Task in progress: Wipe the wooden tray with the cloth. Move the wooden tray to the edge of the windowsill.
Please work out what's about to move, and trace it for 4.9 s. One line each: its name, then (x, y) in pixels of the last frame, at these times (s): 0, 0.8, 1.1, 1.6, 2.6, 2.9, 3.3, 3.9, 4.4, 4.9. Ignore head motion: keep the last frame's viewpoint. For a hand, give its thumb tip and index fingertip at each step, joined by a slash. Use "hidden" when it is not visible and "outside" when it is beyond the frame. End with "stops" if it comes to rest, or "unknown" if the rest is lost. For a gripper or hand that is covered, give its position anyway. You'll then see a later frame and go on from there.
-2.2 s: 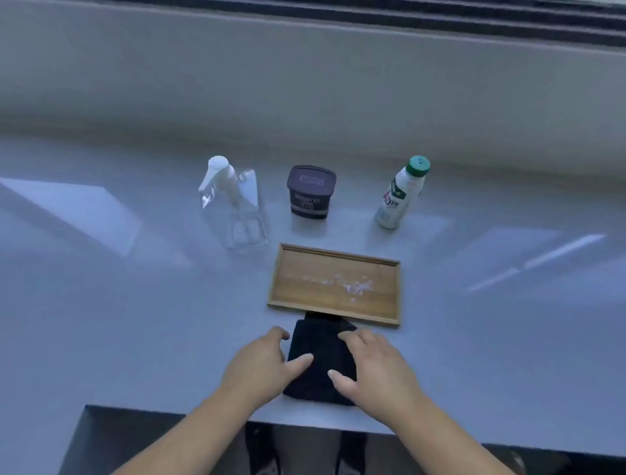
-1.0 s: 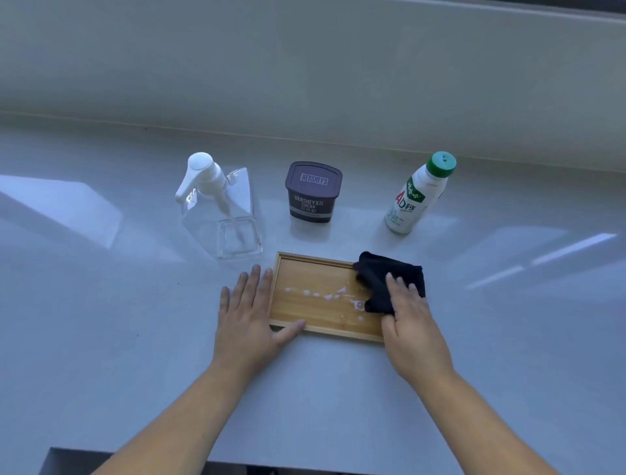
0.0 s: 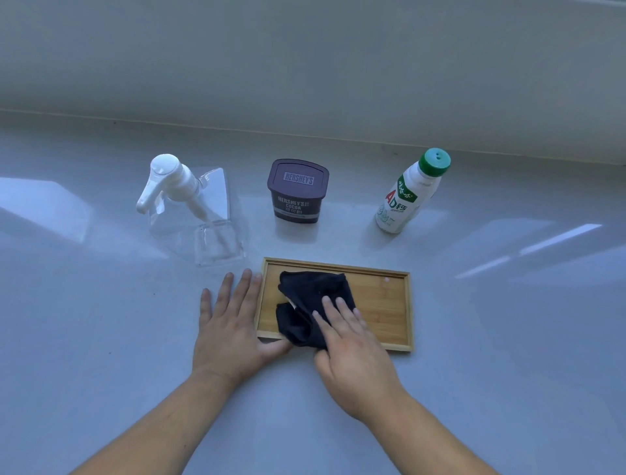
black cloth: (315, 308) (278, 290) (284, 311) (322, 274) (276, 297) (319, 307) (371, 300) (329, 388) (328, 404) (320, 393)
left hand: (293, 332)/(256, 275) (284, 326)/(261, 276) (285, 326)/(262, 277) (294, 331)/(257, 275) (271, 323)/(261, 275) (293, 330)/(254, 273) (296, 333)/(252, 270) (314, 391)/(312, 364) (312, 404)/(298, 383) (264, 286)/(264, 300)
right hand: (321, 343)/(316, 303) (285, 315)/(286, 292) (294, 347)/(293, 313) (315, 306)/(323, 278) (267, 334)/(269, 294) (331, 342)/(324, 311) (388, 310)/(371, 316) (363, 372)/(333, 368) (359, 402)/(359, 399) (424, 300)/(409, 305)

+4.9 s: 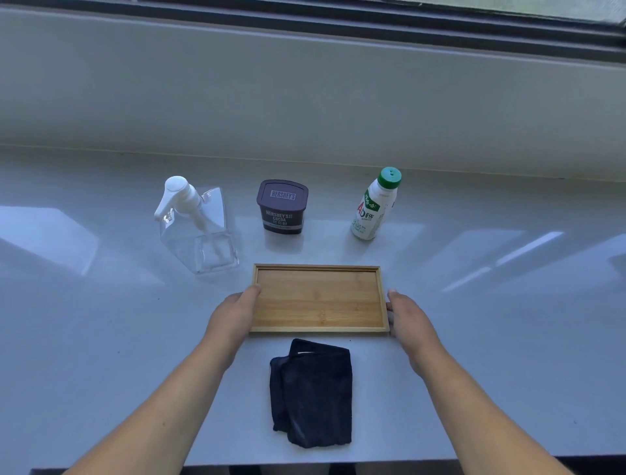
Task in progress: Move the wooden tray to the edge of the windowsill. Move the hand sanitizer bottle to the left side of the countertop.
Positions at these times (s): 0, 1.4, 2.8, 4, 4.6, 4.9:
wooden tray: (318, 299) (466, 212) (440, 189) stops
clear sanitizer pump bottle: (201, 228) (201, 228) (201, 228) (201, 228) (197, 220) (77, 259)
left hand: (255, 283)/(255, 300) (441, 204)/(432, 212) (410, 179)/(386, 184) (208, 229)/(127, 216) (224, 234)/(154, 210) (118, 271)/(6, 259)
right hand: (391, 292)/(381, 299) (553, 188)/(522, 204) (509, 168)/(489, 182) (253, 244)/(253, 246) (242, 229)/(233, 240) (149, 252)/(137, 271)

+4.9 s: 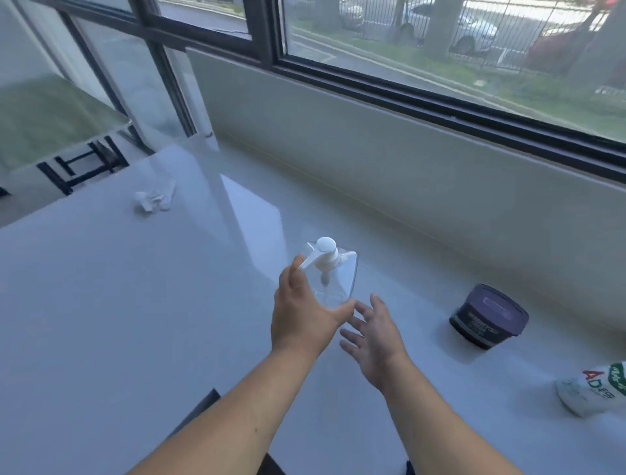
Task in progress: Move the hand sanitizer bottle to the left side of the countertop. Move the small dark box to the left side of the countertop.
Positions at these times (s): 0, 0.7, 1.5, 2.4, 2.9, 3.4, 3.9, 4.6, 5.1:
clear sanitizer pump bottle: (331, 275) outside outside hidden hidden hidden outside stops
small dark Hershey's box: (489, 316) (489, 316) (489, 316) (489, 316) (486, 315) (451, 308) (263, 287) outside outside
left hand: (355, 301)/(301, 255) outside outside (378, 372)/(358, 319) (539, 341)/(498, 281) (490, 322)/(465, 279) (269, 297)/(249, 265) outside outside
right hand: (370, 295)/(349, 302) outside outside (404, 383)/(432, 360) (540, 357)/(514, 353) (508, 330)/(475, 324) (288, 295)/(266, 304) outside outside

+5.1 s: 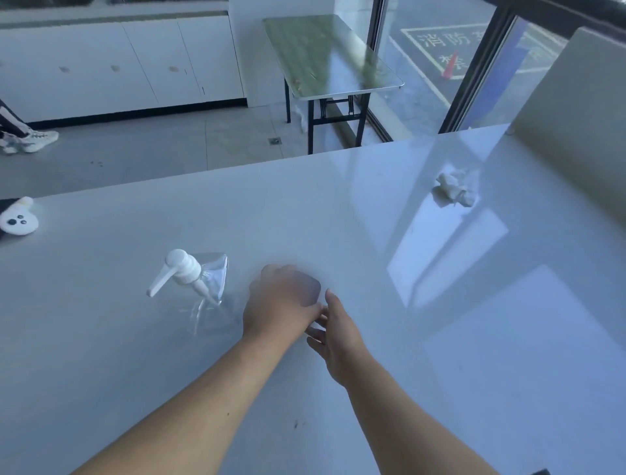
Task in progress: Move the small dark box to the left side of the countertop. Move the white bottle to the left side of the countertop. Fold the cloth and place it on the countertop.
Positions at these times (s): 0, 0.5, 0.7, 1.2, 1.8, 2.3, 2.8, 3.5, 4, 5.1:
white bottle with green cap: outside outside outside outside outside outside outside (416, 314) (290, 339) (245, 353)
left hand: (320, 303)/(292, 269) (497, 393)/(480, 355) outside outside outside outside outside (433, 324)/(412, 306) (306, 348)/(286, 332) (278, 408)/(256, 419)
right hand: (323, 295)/(303, 307) (553, 420)/(542, 401) outside outside outside outside outside (454, 312)/(418, 315) (328, 326)/(307, 333) (308, 360)/(303, 368)

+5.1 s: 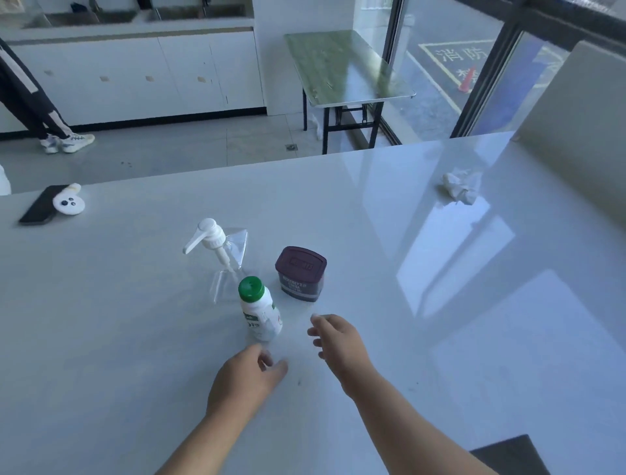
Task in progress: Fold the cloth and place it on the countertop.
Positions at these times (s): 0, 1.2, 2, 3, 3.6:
left hand: (285, 360)/(266, 368) outside outside outside outside
right hand: (312, 318)/(308, 327) outside outside outside outside

